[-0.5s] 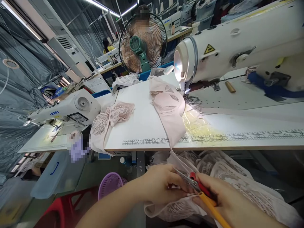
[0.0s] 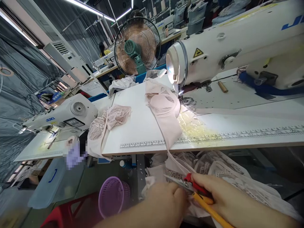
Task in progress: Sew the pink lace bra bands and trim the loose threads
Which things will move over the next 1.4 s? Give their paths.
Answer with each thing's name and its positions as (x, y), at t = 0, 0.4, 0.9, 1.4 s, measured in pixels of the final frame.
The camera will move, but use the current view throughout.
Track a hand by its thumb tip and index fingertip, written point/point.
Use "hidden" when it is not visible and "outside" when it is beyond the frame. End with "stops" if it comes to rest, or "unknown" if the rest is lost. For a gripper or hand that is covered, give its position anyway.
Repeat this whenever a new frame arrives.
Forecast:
red and orange scissors: (194, 191) (217, 185) (206, 181) (202, 172)
pink lace bra: (188, 206) (176, 207) (212, 205) (219, 208)
left hand: (186, 204)/(188, 204) (156, 196)/(153, 203) (193, 194)/(194, 181) (204, 189)/(188, 184)
right hand: (193, 200)/(202, 198) (220, 192)/(235, 192) (213, 185)/(227, 187) (214, 182)/(225, 181)

